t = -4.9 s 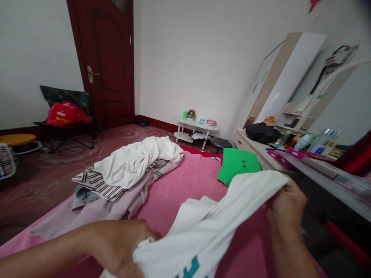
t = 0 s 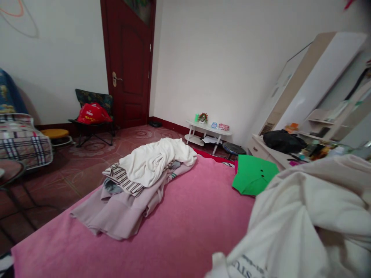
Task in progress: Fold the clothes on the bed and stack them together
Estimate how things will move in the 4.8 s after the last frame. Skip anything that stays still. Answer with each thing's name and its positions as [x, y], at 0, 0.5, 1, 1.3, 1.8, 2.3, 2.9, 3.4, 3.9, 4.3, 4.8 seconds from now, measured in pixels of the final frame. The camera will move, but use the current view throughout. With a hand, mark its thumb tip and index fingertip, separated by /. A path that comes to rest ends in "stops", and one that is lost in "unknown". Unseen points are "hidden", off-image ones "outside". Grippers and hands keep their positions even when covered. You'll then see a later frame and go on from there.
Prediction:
green shirt: [254, 175] [254, 175] [254, 175] [254, 175] [254, 175] [254, 175] [254, 175] [254, 175] [254, 175] [264, 174] [251, 174]

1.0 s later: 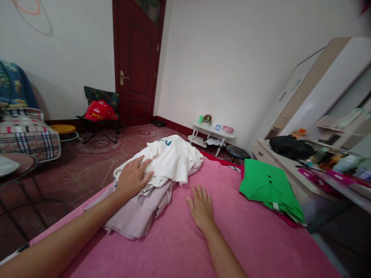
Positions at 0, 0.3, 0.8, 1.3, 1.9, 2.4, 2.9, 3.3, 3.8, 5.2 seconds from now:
green shirt: [270, 188] [270, 188] [270, 188] [270, 188] [270, 188] [270, 188] [270, 188] [276, 180] [287, 185] [252, 199]
left hand: [153, 171]/[152, 160] [152, 172]/[151, 161] [151, 171]/[151, 161] [152, 171]/[151, 161] [152, 170]/[151, 161] [168, 169]/[173, 158] [217, 212]/[219, 202] [217, 209]/[219, 200] [207, 186]/[207, 184] [223, 185]/[222, 194]
right hand: [190, 197]/[193, 186] [190, 201]/[192, 190] [191, 202]/[192, 191] [191, 203]/[191, 191] [192, 201]/[191, 191] [194, 201]/[193, 190] [253, 192]/[258, 189] [253, 187]/[257, 188] [247, 192]/[236, 187] [288, 176]/[292, 174]

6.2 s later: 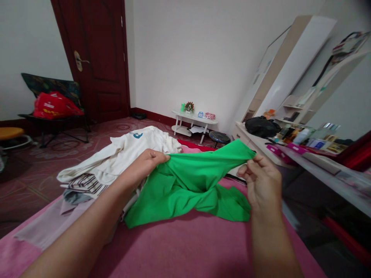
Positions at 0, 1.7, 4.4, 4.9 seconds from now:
green shirt: [191, 185] [166, 198] [190, 219] [142, 133]
right hand: [247, 158]/[251, 156] [192, 192]/[187, 177] [213, 204]/[205, 190] [201, 133]/[206, 123]

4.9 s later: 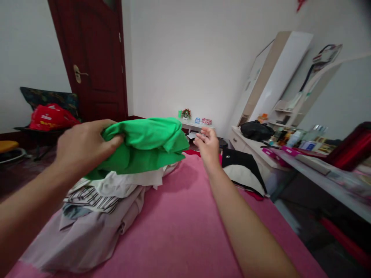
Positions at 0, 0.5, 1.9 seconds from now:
green shirt: [142, 145] [136, 162] [135, 166]
black and light gray garment: [243, 171] hidden [186, 248]
left hand: [127, 144]/[123, 135] [145, 172]/[139, 160] [173, 225]/[169, 234]

